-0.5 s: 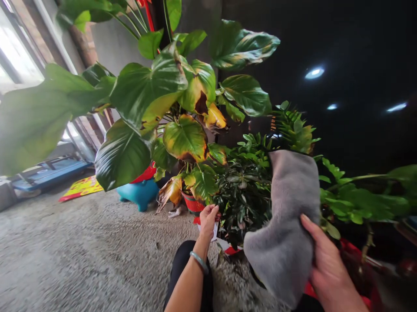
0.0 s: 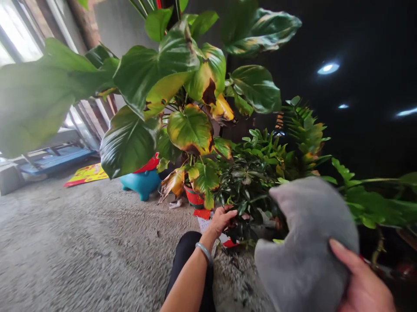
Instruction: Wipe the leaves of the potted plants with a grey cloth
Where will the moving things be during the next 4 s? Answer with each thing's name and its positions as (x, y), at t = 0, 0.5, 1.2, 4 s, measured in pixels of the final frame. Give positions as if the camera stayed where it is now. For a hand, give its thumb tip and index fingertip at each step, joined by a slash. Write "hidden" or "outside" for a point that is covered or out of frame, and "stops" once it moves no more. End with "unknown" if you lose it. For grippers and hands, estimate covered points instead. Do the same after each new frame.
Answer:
grey cloth: (309, 246) (281, 260) (243, 279) hidden
left hand: (239, 211)/(238, 213) (237, 213)/(233, 215) (226, 220)/(222, 220) unknown

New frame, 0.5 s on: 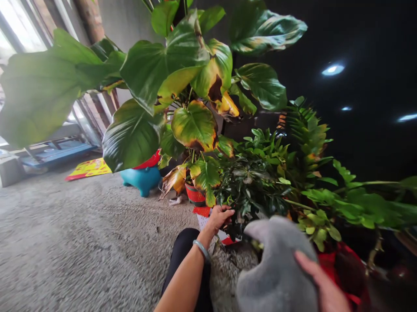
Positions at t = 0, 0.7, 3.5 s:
grey cloth: (280, 258) (242, 275) hidden
left hand: (237, 211)/(233, 213) (226, 217)/(222, 218) unknown

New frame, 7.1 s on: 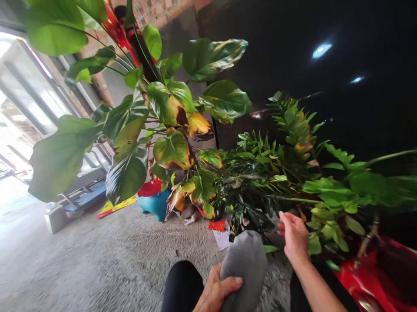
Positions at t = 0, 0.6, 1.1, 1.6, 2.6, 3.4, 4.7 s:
grey cloth: (244, 270) (231, 191) (230, 204) (241, 227) (243, 261) (226, 202) (213, 255)
left hand: (237, 277)/(238, 275) (230, 191)/(228, 191) (225, 192)/(226, 180) (240, 217)/(243, 208) (242, 250)/(246, 244) (223, 203)/(224, 200) (215, 227)/(213, 231)
right hand: (276, 211)/(281, 214) (268, 210)/(274, 220) (270, 215)/(273, 219) (273, 215)/(277, 224) (274, 216)/(277, 222) (272, 215)/(276, 225) (265, 221)/(271, 228)

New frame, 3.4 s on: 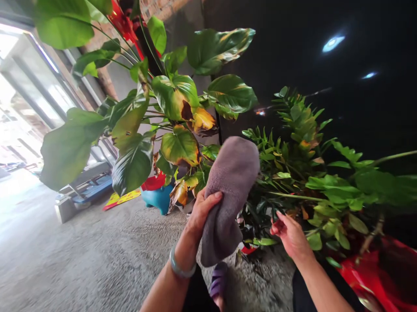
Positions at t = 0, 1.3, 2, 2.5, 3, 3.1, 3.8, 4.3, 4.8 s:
grey cloth: (229, 196) (215, 247) (221, 258) (228, 253) (220, 237) (237, 262) (244, 249) (251, 258) (242, 249)
left hand: (226, 197)/(227, 195) (217, 221)/(215, 224) (219, 234)/(218, 238) (227, 237)/(227, 240) (228, 226)/(228, 229) (233, 244)/(233, 246) (239, 241)/(240, 236) (251, 249)/(252, 247) (246, 239)/(248, 238)
right hand: (274, 211)/(277, 221) (267, 216)/(272, 223) (269, 217)/(274, 226) (270, 214)/(272, 222) (265, 217)/(269, 226) (267, 216)/(272, 227) (271, 218)/(276, 229) (274, 221)/(278, 231) (273, 223)/(277, 230)

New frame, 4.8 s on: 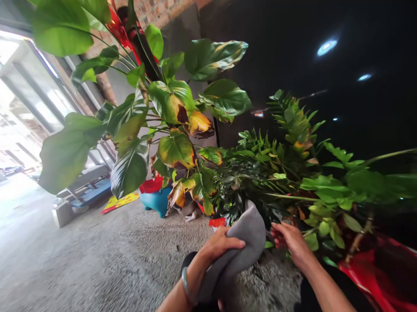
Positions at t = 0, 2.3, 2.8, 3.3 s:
grey cloth: (238, 250) (225, 265) (234, 265) (241, 244)
left hand: (242, 240)/(244, 239) (220, 257)/(222, 253) (230, 258)/(231, 253) (245, 238)/(246, 236)

